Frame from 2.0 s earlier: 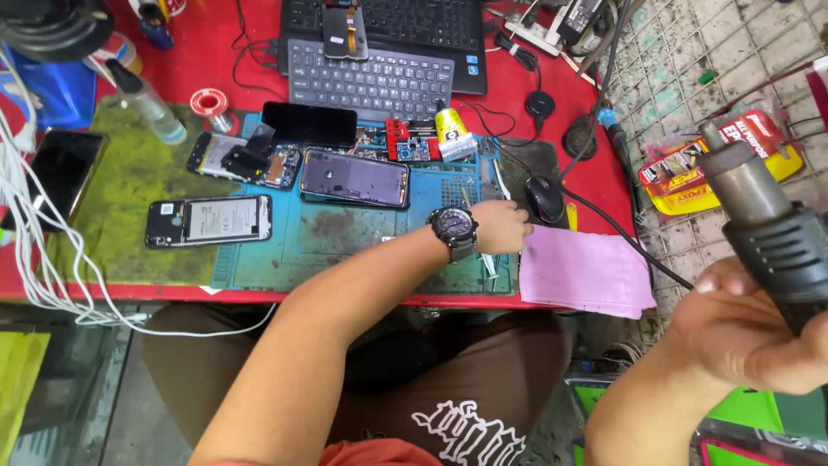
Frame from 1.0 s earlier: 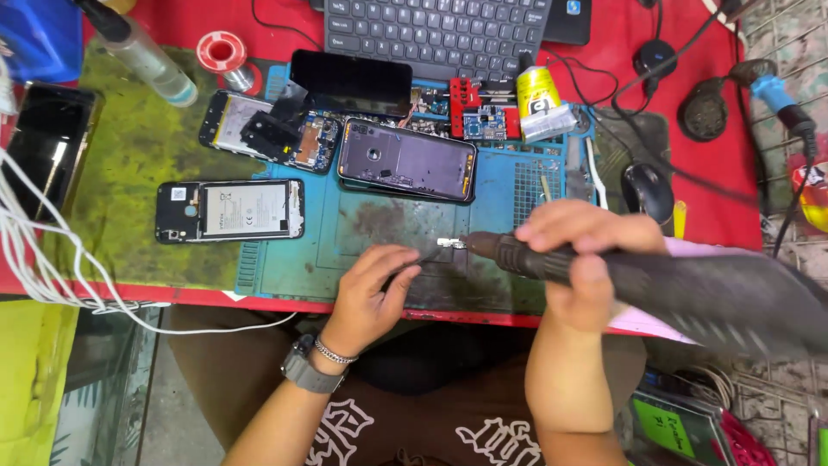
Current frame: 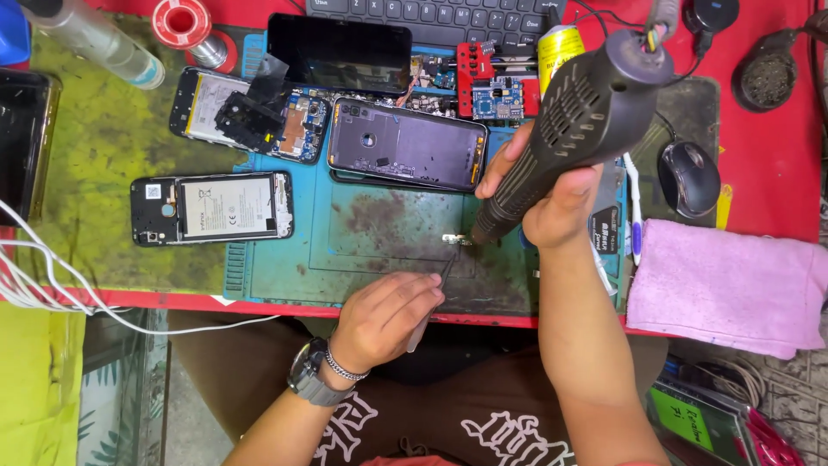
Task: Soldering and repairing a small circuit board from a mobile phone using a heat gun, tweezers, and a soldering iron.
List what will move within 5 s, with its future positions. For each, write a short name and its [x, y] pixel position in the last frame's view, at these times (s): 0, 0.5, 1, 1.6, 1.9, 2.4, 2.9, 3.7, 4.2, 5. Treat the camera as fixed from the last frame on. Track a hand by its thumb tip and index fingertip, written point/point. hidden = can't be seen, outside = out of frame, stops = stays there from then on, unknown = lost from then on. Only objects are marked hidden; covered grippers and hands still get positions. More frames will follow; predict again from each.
black hot air gun: [569, 136] [580, 142] [599, 154] [612, 158] [607, 151] [541, 137] [503, 138] [520, 145] [522, 156] [534, 152]
left hand: [427, 307]/[444, 292] [436, 299]/[437, 297] [440, 295]/[441, 291] [443, 297]/[443, 295] [442, 295]/[442, 293] [438, 296]/[438, 290] [438, 296]/[439, 292] [444, 298]/[445, 294] stops
right hand: [601, 184]/[512, 155] [612, 194]/[516, 165] [626, 204]/[535, 172] [585, 200]/[544, 179] [586, 188]/[539, 167] [518, 191]/[485, 141] [496, 188]/[460, 179] [517, 207]/[463, 152] [510, 220]/[463, 157] [515, 218]/[468, 144]

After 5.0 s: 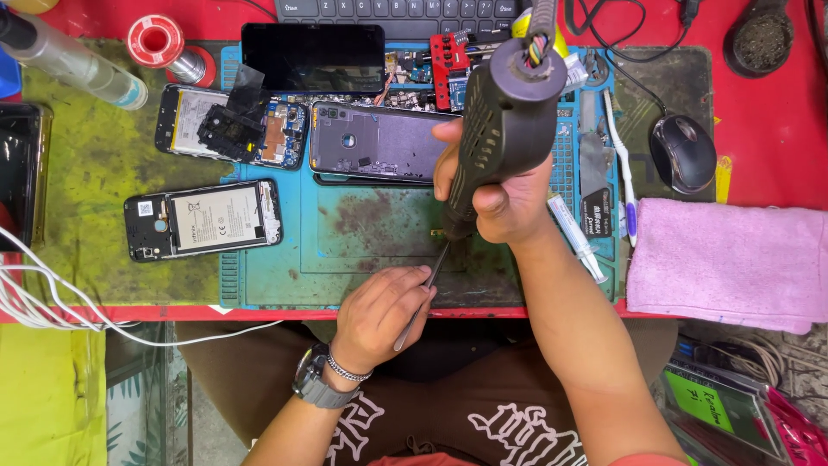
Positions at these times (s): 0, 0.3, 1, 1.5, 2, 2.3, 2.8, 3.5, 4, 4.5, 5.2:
black hot air gun: [498, 136] [499, 129] [513, 122] [508, 124] [523, 123] [503, 131] [509, 124] [550, 108] [541, 122] [527, 124] [526, 124]
right hand: [482, 204]/[435, 134] [490, 199]/[441, 134] [495, 188]/[449, 126] [494, 192]/[451, 155] [506, 185]/[461, 154] [488, 195]/[449, 165] [494, 189]/[457, 161] [538, 150]/[492, 146] [524, 170]/[475, 158] [503, 178]/[465, 164] [504, 179]/[466, 162]

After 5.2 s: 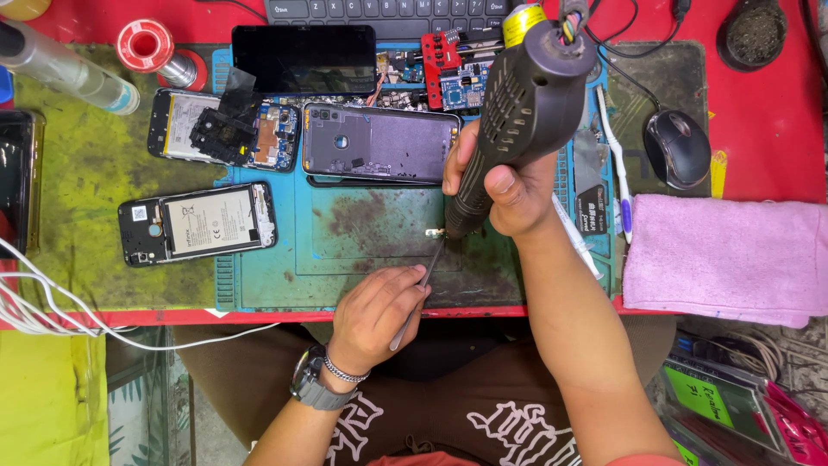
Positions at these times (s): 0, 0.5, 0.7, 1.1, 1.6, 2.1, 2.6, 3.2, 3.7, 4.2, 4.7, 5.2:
right hand: [496, 177]/[459, 160] [492, 179]/[457, 161] [492, 179]/[457, 163] [493, 180]/[457, 162] [494, 183]/[457, 162] [490, 188]/[455, 164] [488, 187]/[451, 164] [488, 194]/[448, 166] [485, 200]/[448, 171] [488, 195]/[448, 172] [493, 189]/[454, 166] [497, 165]/[458, 155]

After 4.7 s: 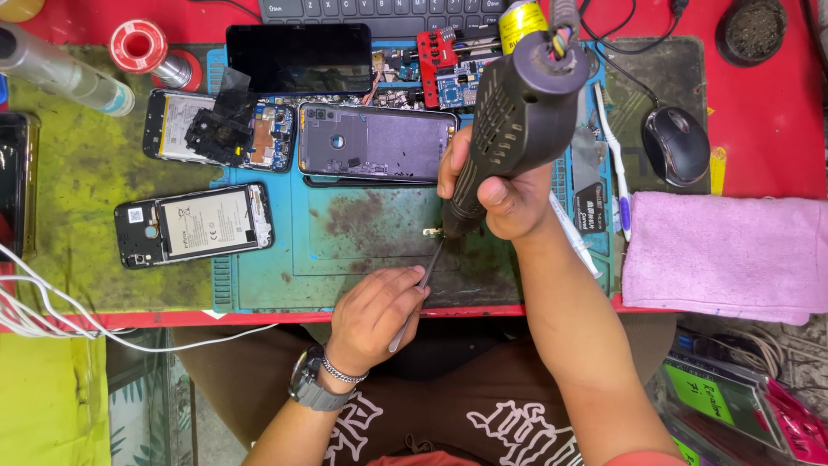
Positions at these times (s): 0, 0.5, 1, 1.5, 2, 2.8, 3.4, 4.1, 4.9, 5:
black hot air gun: [510, 129] [515, 114] [511, 109] [518, 105] [526, 105] [516, 101] [517, 104] [516, 107] [509, 111] [509, 111]
right hand: [489, 188]/[450, 164] [493, 164]/[455, 154] [496, 150]/[458, 143] [505, 146]/[464, 145] [506, 153]/[476, 140] [500, 140]/[475, 133] [498, 147]/[470, 138] [499, 150]/[465, 140] [488, 162]/[462, 147] [488, 162]/[464, 145]

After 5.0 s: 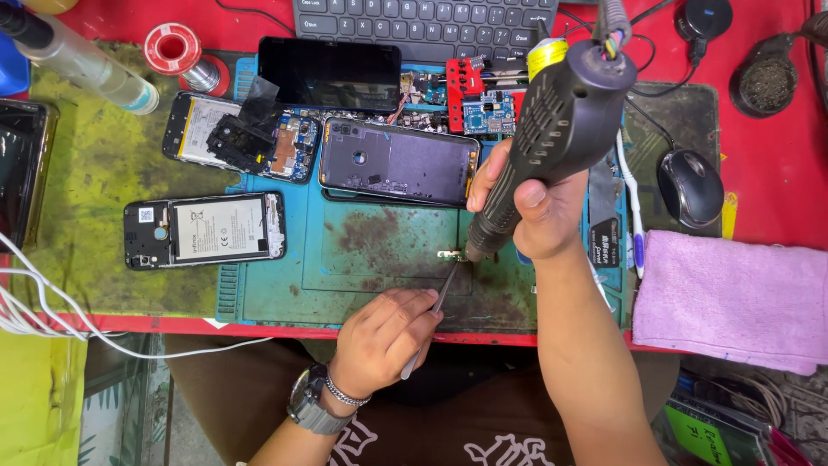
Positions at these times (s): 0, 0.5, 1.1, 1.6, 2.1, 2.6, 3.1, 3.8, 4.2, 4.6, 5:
black hot air gun: [546, 142] [552, 146] [557, 144] [548, 150] [557, 148] [559, 145] [555, 143] [563, 145] [563, 145] [572, 140] [573, 141]
right hand: [524, 191]/[494, 172] [528, 192]/[498, 168] [533, 195]/[497, 174] [524, 199]/[490, 174] [531, 197]/[494, 177] [533, 198]/[495, 178] [532, 194]/[496, 174] [536, 192]/[499, 172] [535, 192]/[497, 173] [546, 187]/[504, 169] [546, 185]/[504, 168]

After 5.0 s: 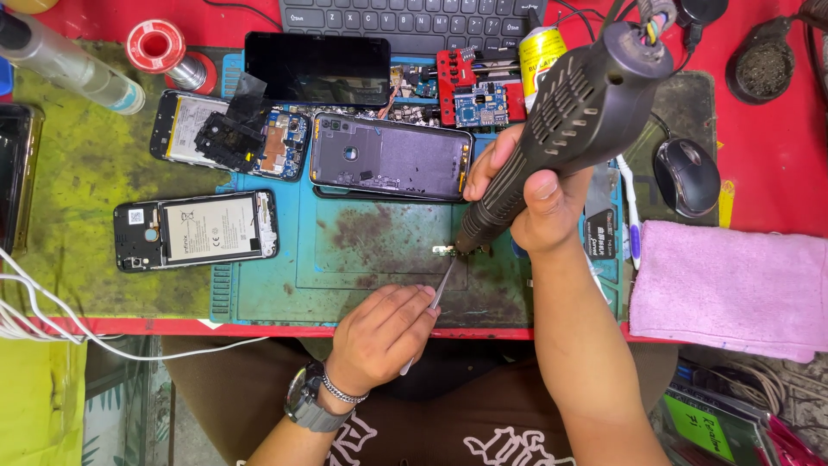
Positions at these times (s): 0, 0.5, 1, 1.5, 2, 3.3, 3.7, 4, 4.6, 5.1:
black hot air gun: [564, 132] [565, 132] [591, 128] [676, 122] [687, 115] hidden hidden hidden hidden hidden
metal tweezers: [428, 316] [429, 315] [429, 314] [363, 288] [321, 289] hidden [364, 228] [354, 277] [351, 301] [351, 294]
left hand: [435, 314]/[433, 314] [435, 314]/[433, 315] [432, 312]/[432, 317] [373, 283]/[365, 285] [339, 275]/[326, 277] unknown
right hand: [537, 179]/[496, 161] [539, 178]/[497, 161] [578, 166]/[518, 151] [757, 128]/[649, 98] [758, 122]/[671, 84] unknown

